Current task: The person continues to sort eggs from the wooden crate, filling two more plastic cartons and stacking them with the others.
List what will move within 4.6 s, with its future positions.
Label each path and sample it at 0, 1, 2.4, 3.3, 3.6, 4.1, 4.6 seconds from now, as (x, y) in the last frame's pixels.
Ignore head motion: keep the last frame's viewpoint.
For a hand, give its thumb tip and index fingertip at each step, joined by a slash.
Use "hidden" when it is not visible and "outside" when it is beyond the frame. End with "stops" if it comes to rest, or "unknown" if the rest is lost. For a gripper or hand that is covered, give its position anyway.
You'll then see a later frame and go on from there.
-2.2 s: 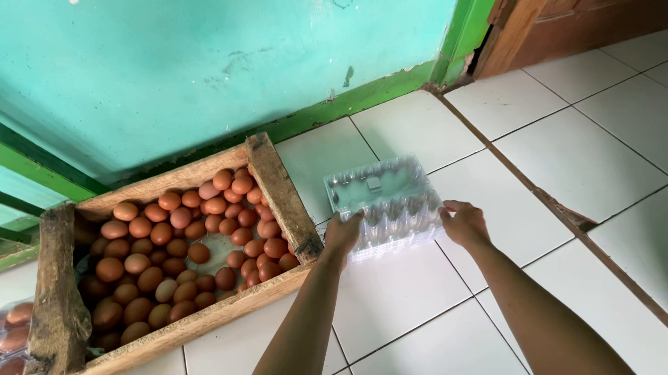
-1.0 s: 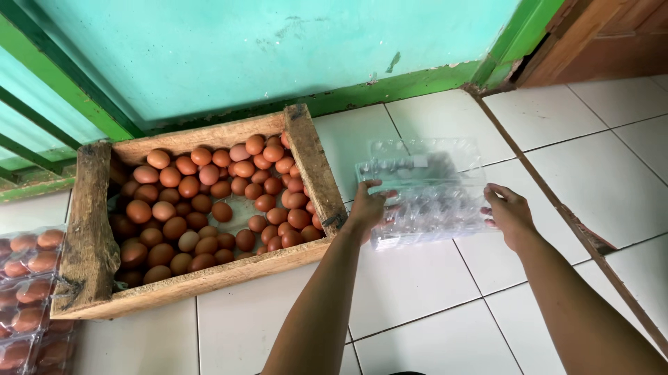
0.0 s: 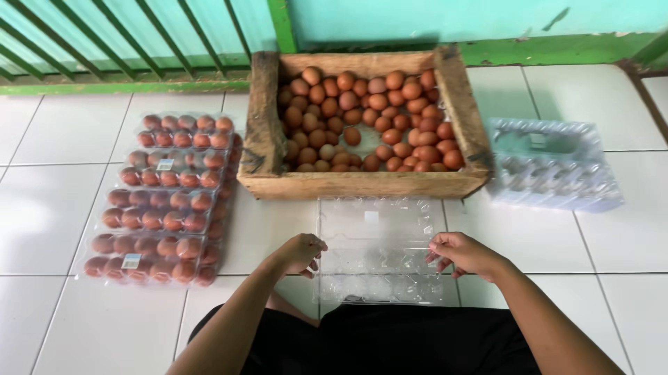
brown egg: (391, 136) (391, 136) (391, 136) (391, 132) (390, 130) (403, 154) (416, 253)
brown egg: hidden hidden hidden hidden (375, 114) (373, 164) (393, 262)
left hand: (320, 246)/(322, 251) (321, 254)/(313, 247) (378, 140)/(373, 121) (375, 128)/(386, 122) (374, 130)/(376, 113) (378, 177)/(374, 154) (389, 278)/(395, 252)
right hand: (431, 246)/(430, 256) (418, 244)/(419, 232) (400, 139)/(401, 125) (398, 133)/(394, 126) (388, 136)/(391, 123) (390, 162)/(395, 143) (410, 268)/(412, 242)

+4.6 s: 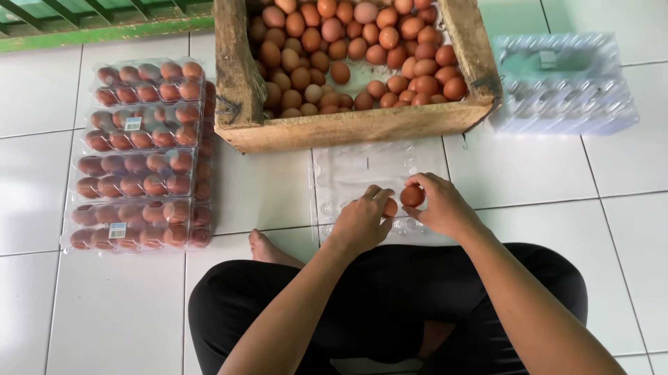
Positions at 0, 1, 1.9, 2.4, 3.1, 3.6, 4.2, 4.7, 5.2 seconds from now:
brown egg: (388, 207) (388, 201) (385, 201) (384, 200) stops
left hand: (386, 223)/(391, 196) (381, 216)/(385, 197) (384, 216)/(387, 202) (383, 212)/(386, 200) (385, 211)/(387, 202) (390, 166)/(386, 154) (349, 68)/(347, 34) (355, 58)/(360, 41) (363, 56)/(358, 40)
right hand: (407, 212)/(408, 185) (406, 216)/(402, 196) (407, 215)/(400, 196) (406, 207)/(403, 191) (407, 210)/(402, 194) (398, 166)/(399, 157) (393, 62)/(392, 30) (389, 46)/(379, 32) (395, 48)/(381, 40)

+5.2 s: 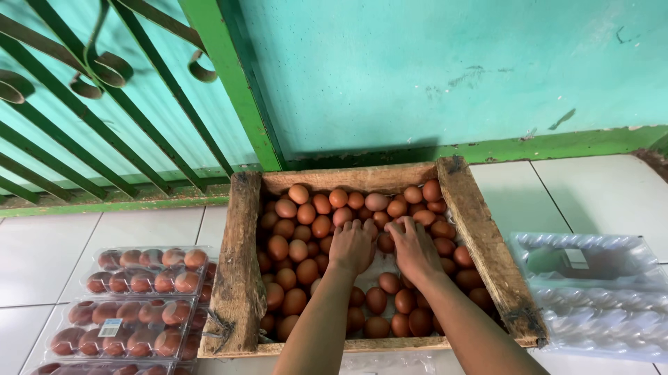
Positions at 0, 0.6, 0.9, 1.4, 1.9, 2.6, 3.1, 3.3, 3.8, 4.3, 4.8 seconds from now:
brown egg: hidden (392, 237) (396, 252) (392, 340) outside outside outside outside outside stops
brown egg: hidden (356, 232) (347, 241) outside outside hidden hidden hidden hidden hidden hidden
left hand: (373, 243)/(367, 226) (367, 229)/(356, 238) (364, 238)/(347, 238) outside outside outside outside outside outside outside outside
right hand: (406, 242)/(391, 234) (396, 252)/(395, 239) (391, 264)/(390, 243) (382, 349)/(384, 321) outside outside outside outside outside outside outside

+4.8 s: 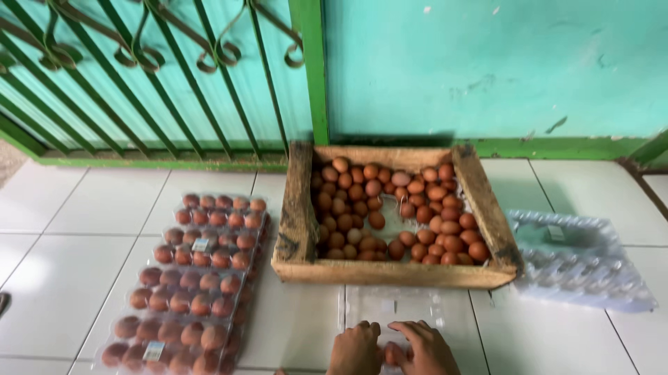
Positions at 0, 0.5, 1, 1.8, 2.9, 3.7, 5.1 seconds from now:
brown egg: (376, 220) (376, 220) hidden hidden (386, 317) outside outside
left hand: (376, 350)/(371, 343) (369, 226)/(362, 204) (361, 201)/(361, 196) (357, 202)/(359, 198) (346, 369)/(342, 339) (344, 362)/(350, 352) (341, 367)/(350, 350)
right hand: (393, 347)/(390, 326) (385, 228)/(387, 209) (381, 236)/(373, 217) (386, 235)/(374, 216) (381, 329)/(376, 306) outside outside

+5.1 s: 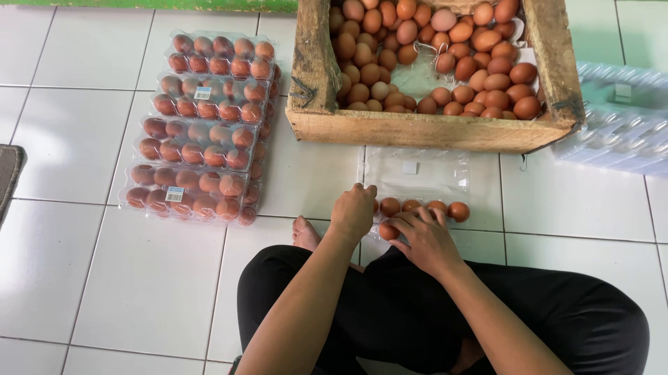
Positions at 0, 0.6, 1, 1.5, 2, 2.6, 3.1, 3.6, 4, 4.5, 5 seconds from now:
brown egg: hidden hidden hidden hidden hidden hidden hidden hidden (427, 38) (383, 216) hidden
brown egg: hidden hidden hidden hidden hidden hidden hidden hidden (458, 69) (444, 134) (421, 221)
left hand: (360, 214)/(369, 200) (359, 215)/(367, 202) (361, 216)/(367, 196) (372, 203)/(365, 184) (427, 94)/(416, 58) (402, 76)/(401, 53) (393, 64)/(395, 59) (415, 46)/(403, 46) (437, 41)/(420, 58) (386, 224)/(378, 210) (373, 226)/(365, 212)
right hand: (390, 241)/(389, 224) (389, 242)/(389, 225) (389, 239)/(390, 223) (394, 227)/(391, 211) (454, 102)/(463, 70) (439, 101)/(438, 86) (444, 107)/(437, 93) (439, 92)/(437, 84) (449, 68)/(448, 63) (430, 139)/(435, 121) (411, 231)/(417, 211)

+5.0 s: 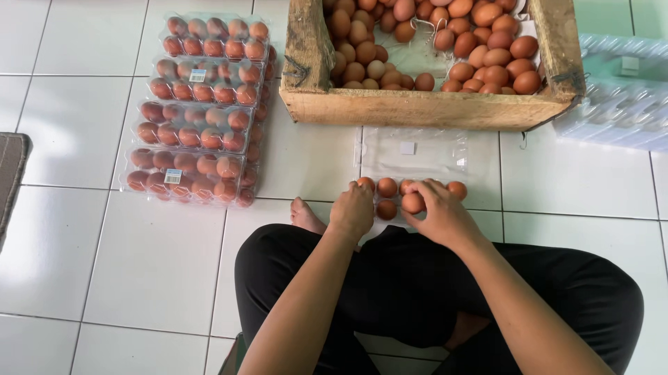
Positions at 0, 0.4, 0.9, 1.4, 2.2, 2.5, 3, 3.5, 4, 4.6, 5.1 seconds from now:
brown egg: (444, 40) (444, 40) (444, 40) (444, 40) (444, 40) hidden hidden hidden (438, 6) (436, 113) (434, 213)
brown egg: (464, 44) (464, 44) (464, 44) (464, 44) (464, 44) hidden hidden hidden (463, 31) (483, 92) (465, 188)
left hand: (368, 209)/(359, 195) (361, 206)/(361, 197) (361, 207)/(362, 198) (357, 208)/(361, 196) (407, 150)/(394, 132) (476, 36)/(462, 12) (443, 53)/(451, 26) (434, 50)/(434, 21) (451, 10)/(436, 8) (451, 116)/(441, 109) (433, 221)/(435, 202)
right hand: (403, 213)/(409, 192) (405, 226)/(406, 206) (405, 222)/(406, 207) (403, 223)/(405, 207) (431, 154)/(432, 143) (484, 43)/(502, 6) (474, 48)/(474, 21) (470, 39)/(466, 32) (455, 47)/(467, 21) (470, 105)/(478, 74) (458, 200)/(459, 177)

